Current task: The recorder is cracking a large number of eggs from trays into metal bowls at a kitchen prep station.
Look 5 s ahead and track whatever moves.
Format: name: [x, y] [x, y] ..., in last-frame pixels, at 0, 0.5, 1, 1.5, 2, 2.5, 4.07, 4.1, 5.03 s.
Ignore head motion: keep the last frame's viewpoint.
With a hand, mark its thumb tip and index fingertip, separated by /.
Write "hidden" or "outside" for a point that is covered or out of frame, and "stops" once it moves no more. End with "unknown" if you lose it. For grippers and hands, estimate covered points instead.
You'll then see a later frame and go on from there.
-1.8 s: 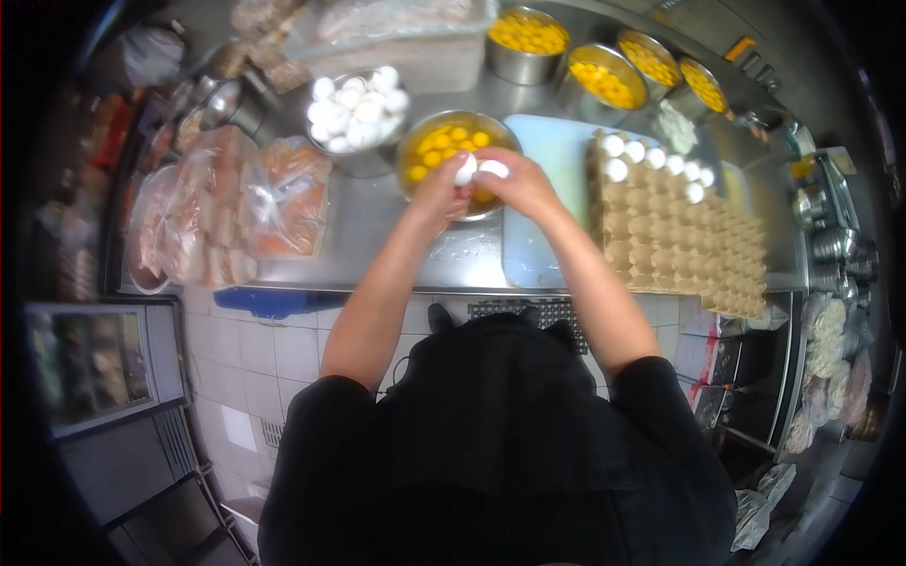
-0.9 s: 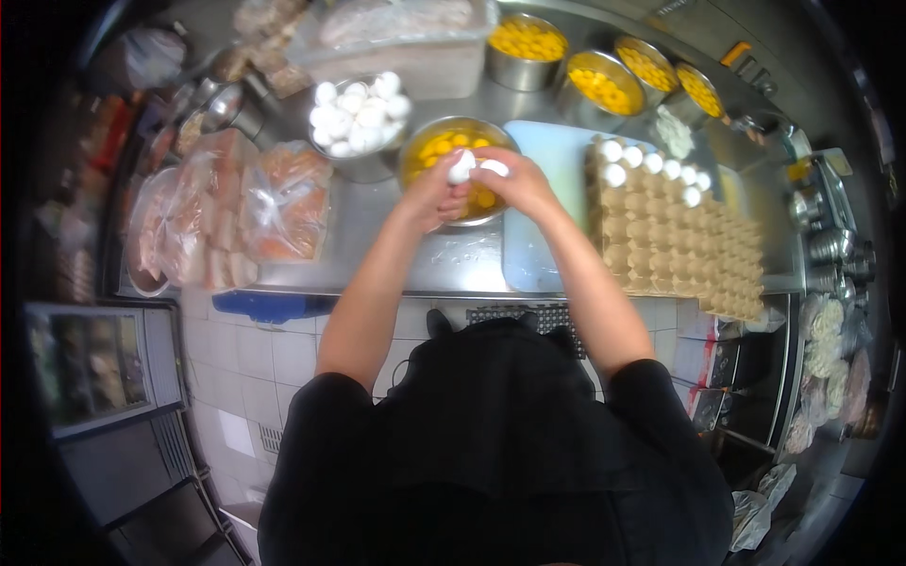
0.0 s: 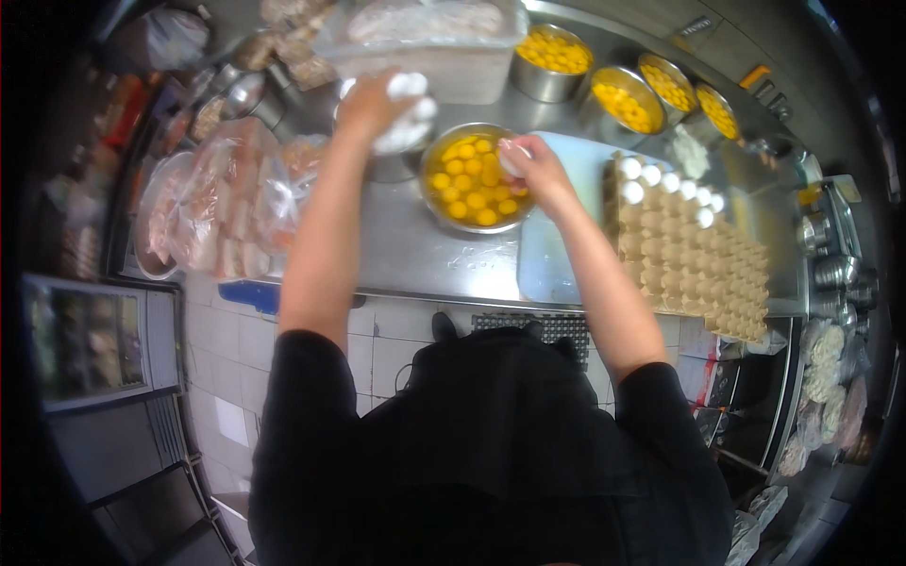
steel mixing bowl: [477, 177] [477, 177] [477, 177] [477, 177] [477, 177] [484, 178] [674, 93] [673, 92] [666, 93]
white egg: [512, 157] [488, 159] [463, 107] [354, 99] hidden hidden hidden hidden hidden
left hand: [425, 96]/[404, 75] [494, 166]/[495, 149] [474, 122]/[469, 94] [370, 108]/[362, 87] [358, 155]/[361, 157] [435, 184]/[438, 191] [453, 255]/[437, 252] stops
right hand: [503, 142]/[505, 148] [496, 132]/[486, 162] [471, 90]/[472, 96] [500, 125]/[496, 134] [432, 125]/[421, 95] [535, 181]/[545, 187] [715, 113]/[710, 111] [715, 112]/[710, 110] [702, 104]/[702, 107]

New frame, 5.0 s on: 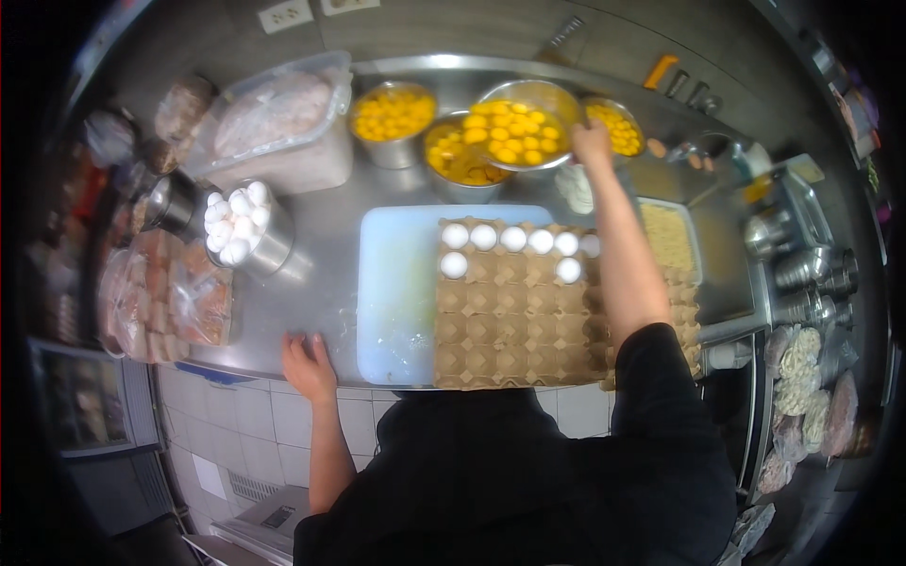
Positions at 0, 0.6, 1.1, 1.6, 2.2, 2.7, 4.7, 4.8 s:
steel mixing bowl: [525, 125] [522, 118] [525, 118] [522, 117] [522, 115] [523, 115] [552, 66] [558, 62]
right hand: [575, 125]/[578, 128] [574, 119]/[575, 124] [572, 117]/[574, 120] [567, 117]/[570, 118] [566, 115]/[571, 117] [567, 113]/[573, 114] [598, 75]/[606, 86] [603, 71]/[611, 82]

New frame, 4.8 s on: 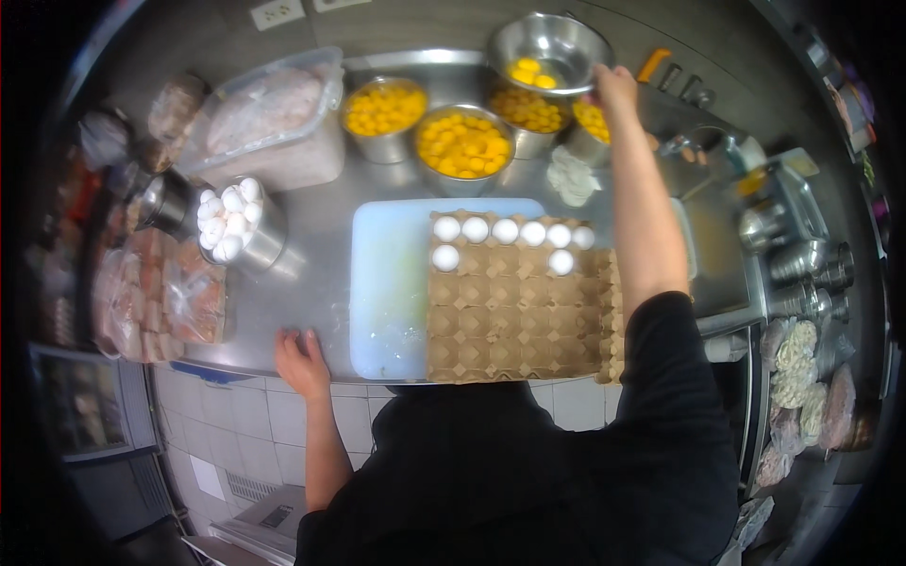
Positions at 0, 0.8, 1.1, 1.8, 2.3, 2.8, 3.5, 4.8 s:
steel mixing bowl: [549, 55] [569, 83] [569, 81] [570, 80] [569, 78] [569, 69] [570, 72] [339, 75]
right hand: [595, 64]/[603, 75] [606, 95]/[616, 96] [604, 93]/[615, 92] [604, 93]/[614, 92] [605, 94]/[613, 96] [607, 89]/[615, 91] [606, 91]/[615, 93] [401, 57]/[415, 52]

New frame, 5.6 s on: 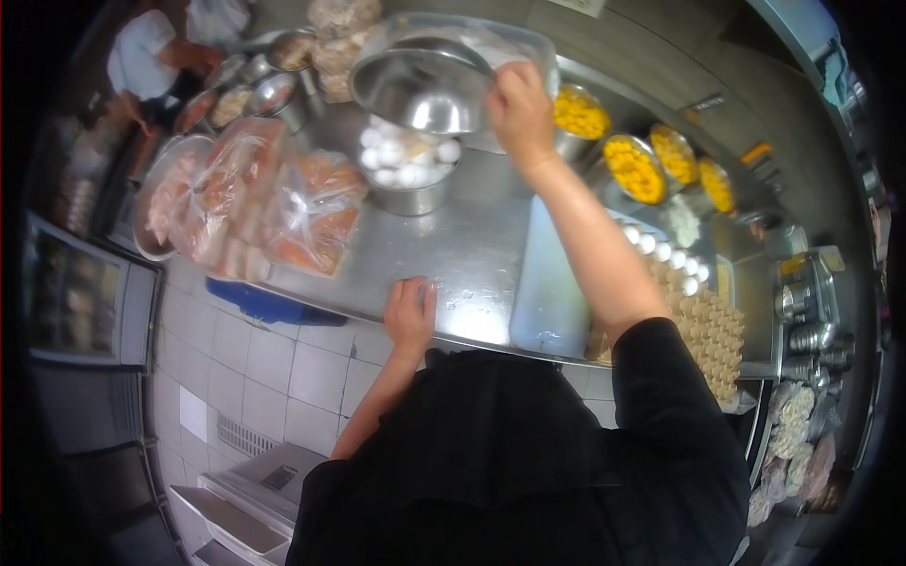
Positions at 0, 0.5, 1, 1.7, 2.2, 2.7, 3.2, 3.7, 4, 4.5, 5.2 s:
steel mixing bowl: [425, 86] [450, 91] [528, 207] [500, 208] stops
white egg: [678, 259] [678, 259] [678, 259] [678, 259] [676, 253] [674, 247] [526, 295] [532, 297] [505, 237] [505, 214] [417, 134]
white egg: [702, 272] [702, 272] [702, 272] [699, 272] [697, 272] [711, 268] [576, 306] [558, 299] [553, 245] [527, 211] [541, 195]
left hand: [431, 287]/[423, 282] [423, 236]/[416, 223] [429, 276]/[426, 265] [620, 261]/[621, 243] [663, 261]/[674, 251] [667, 256]/[676, 228] [532, 306]/[523, 277] [537, 306]/[530, 282] [505, 224]/[513, 242] [506, 196]/[512, 213] [445, 161]/[431, 130]
right hand: [494, 88]/[498, 86] [520, 106]/[525, 107] [551, 236]/[553, 235] [703, 259]/[707, 252] [695, 280]/[694, 260] [702, 277]/[707, 260] [567, 318]/[580, 289] [552, 304]/[566, 281] [546, 242]/[546, 226] [516, 217]/[514, 195] [525, 189]/[531, 179]

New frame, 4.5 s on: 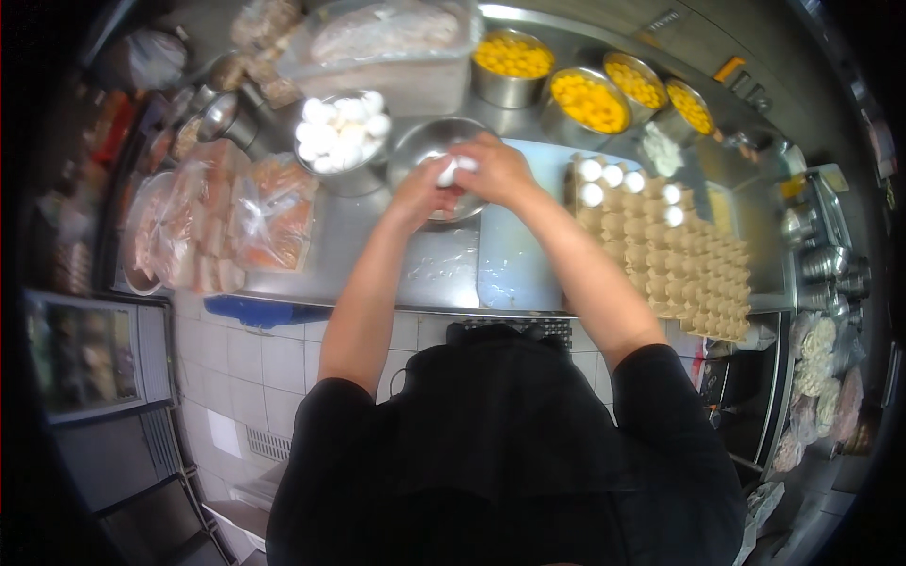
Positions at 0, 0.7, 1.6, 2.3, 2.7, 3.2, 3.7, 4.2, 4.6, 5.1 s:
white egg: [447, 173] [344, 116] hidden hidden hidden hidden hidden hidden hidden hidden
white egg: [467, 164] [479, 145] [450, 139] [400, 112] [344, 117] hidden hidden hidden hidden hidden
white egg: [634, 181] [634, 181] [634, 181] [634, 181] [634, 181] [634, 181] [632, 171] [551, 172] [486, 258] [498, 249]
white egg: [674, 215] [674, 215] [674, 215] [674, 215] [674, 215] [674, 214] [674, 212] [662, 223] [538, 246] [524, 254]
left hand: [445, 154]/[457, 171] [378, 135]/[359, 109] [447, 153]/[454, 132] [410, 123]/[401, 97] [357, 134]/[349, 105] [427, 116]/[414, 90] [632, 190]/[641, 175] [565, 192]/[560, 164] [498, 266]/[486, 243] [504, 261]/[493, 238]
right hand: [459, 173]/[455, 151] [464, 143]/[472, 131] [436, 130]/[452, 139] [429, 82]/[402, 113] [441, 122]/[441, 128] [630, 135]/[629, 128] [660, 211]/[675, 207] [650, 229]/[648, 204] [525, 256]/[536, 227] [518, 262]/[531, 235]

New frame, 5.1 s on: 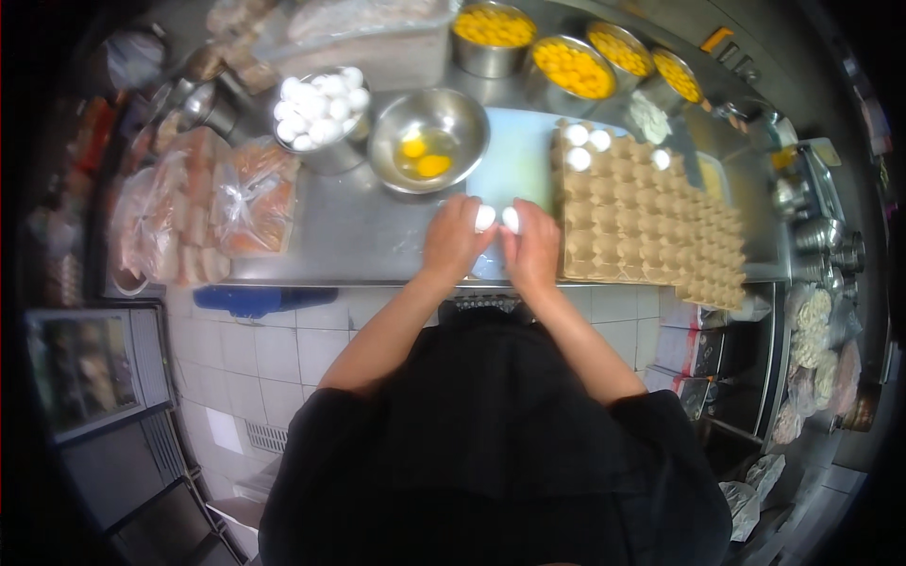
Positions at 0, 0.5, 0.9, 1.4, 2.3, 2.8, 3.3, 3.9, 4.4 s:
white egg: [484, 218] [442, 147] [436, 128] [426, 72] hidden hidden hidden hidden hidden
white egg: [511, 219] [473, 143] [463, 114] [475, 102] [429, 109] [433, 117] [463, 118] [428, 130] [407, 148]
left hand: [491, 229]/[479, 207] [440, 129]/[450, 148] [448, 101]/[452, 118] [441, 76]/[424, 63] [441, 121]/[441, 97] [436, 128]/[448, 106] [347, 75]/[344, 47] [309, 103]/[290, 93] [344, 237]/[339, 232]
right hand: [506, 229]/[518, 201] [459, 148]/[463, 127] [456, 123]/[451, 101] [461, 107]/[468, 82] [438, 85]/[428, 105] [438, 101]/[452, 110] [459, 103]/[457, 104] [431, 146]/[428, 119] [425, 155]/[403, 142]

